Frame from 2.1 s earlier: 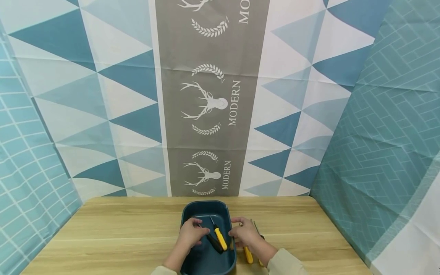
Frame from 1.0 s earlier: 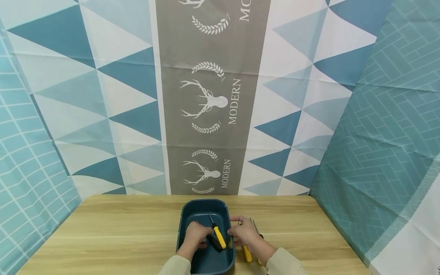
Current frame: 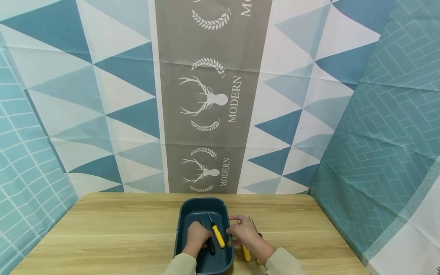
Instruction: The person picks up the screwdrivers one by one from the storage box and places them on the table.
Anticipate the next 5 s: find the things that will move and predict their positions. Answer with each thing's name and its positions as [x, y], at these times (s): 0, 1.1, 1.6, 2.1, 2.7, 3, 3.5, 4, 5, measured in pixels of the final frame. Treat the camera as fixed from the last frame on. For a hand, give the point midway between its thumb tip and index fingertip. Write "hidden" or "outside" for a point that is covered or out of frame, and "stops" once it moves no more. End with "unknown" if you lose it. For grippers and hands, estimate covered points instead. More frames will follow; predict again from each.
black-handled screwdriver: [209, 241] [204, 239] [204, 230] [205, 227] [204, 226] [204, 227] [204, 227] [201, 227] [184, 227]
left hand: [203, 237] [199, 234] [200, 228] [202, 223] [201, 226] [200, 225] [202, 226] [198, 226] [181, 227]

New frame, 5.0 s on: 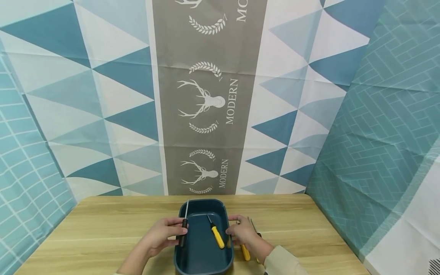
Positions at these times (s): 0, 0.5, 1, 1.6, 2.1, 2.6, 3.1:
black-handled screwdriver: [184, 228] [172, 230] [162, 232] [152, 236] [144, 238] [134, 242] [127, 244]
left hand: [181, 228] [170, 229] [158, 232] [148, 237] [139, 240] [130, 242] [123, 245]

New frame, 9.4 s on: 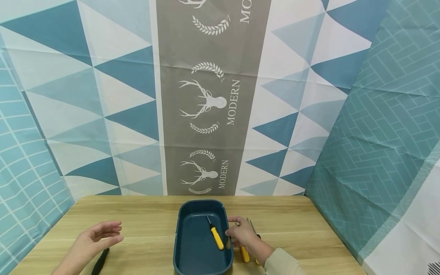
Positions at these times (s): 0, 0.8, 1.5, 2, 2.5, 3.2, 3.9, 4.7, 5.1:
left hand: [114, 230] [125, 226] [135, 227] [145, 224] [155, 223] [168, 221] [178, 219] [189, 219] [192, 219]

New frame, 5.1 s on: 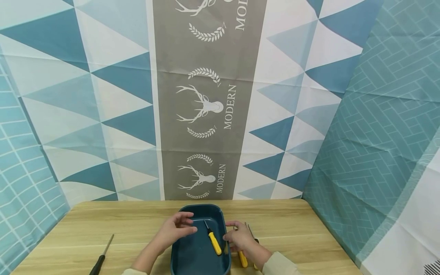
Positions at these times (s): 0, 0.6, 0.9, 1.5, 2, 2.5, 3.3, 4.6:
left hand: [189, 223] [195, 223] [198, 225] [200, 226] [201, 228] [203, 231] [206, 235] [209, 239]

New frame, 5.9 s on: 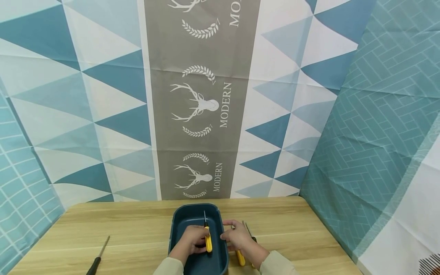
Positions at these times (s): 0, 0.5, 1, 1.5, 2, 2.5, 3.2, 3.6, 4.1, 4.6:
yellow-handled screwdriver: [208, 233] [207, 229] [206, 227] [201, 225] [195, 225] [185, 225] [170, 224] [161, 226] [150, 230] [142, 232]
left hand: [202, 235] [202, 230] [203, 230] [197, 228] [191, 226] [180, 225] [164, 225] [154, 227] [144, 231] [135, 234]

